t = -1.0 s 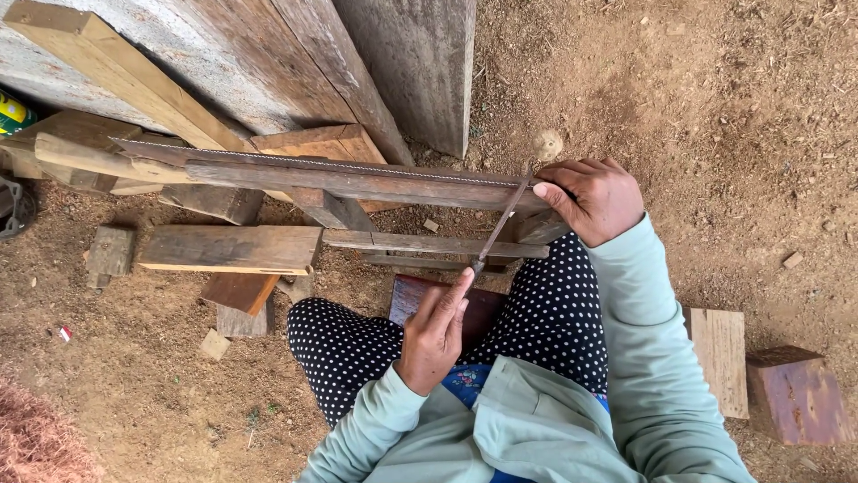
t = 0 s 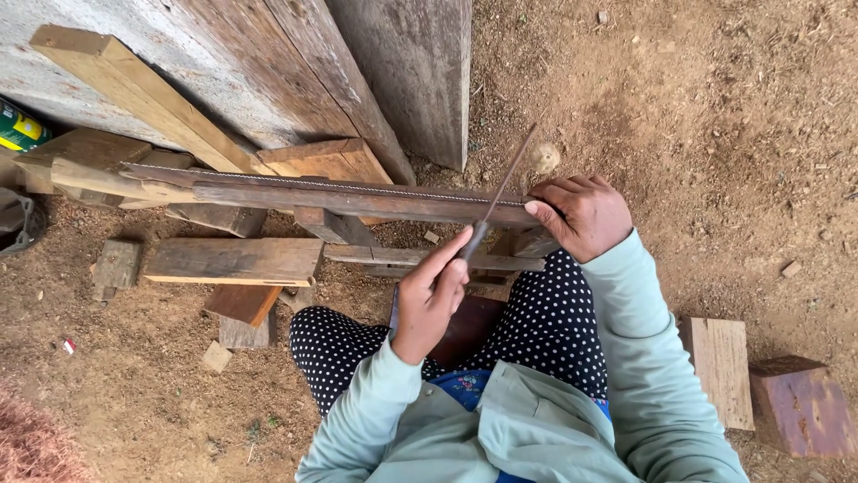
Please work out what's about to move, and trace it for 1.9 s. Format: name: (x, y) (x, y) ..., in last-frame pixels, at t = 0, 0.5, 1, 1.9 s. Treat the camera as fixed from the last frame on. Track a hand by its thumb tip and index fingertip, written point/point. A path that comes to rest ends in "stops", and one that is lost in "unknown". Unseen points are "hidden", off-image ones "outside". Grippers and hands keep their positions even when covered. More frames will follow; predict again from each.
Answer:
thin metal file with dark handle: (497, 197) (481, 238) (483, 243) (483, 245)
left hand: (463, 267)/(466, 231) (450, 304)/(452, 274) (454, 311)/(457, 280) (452, 312)/(453, 281)

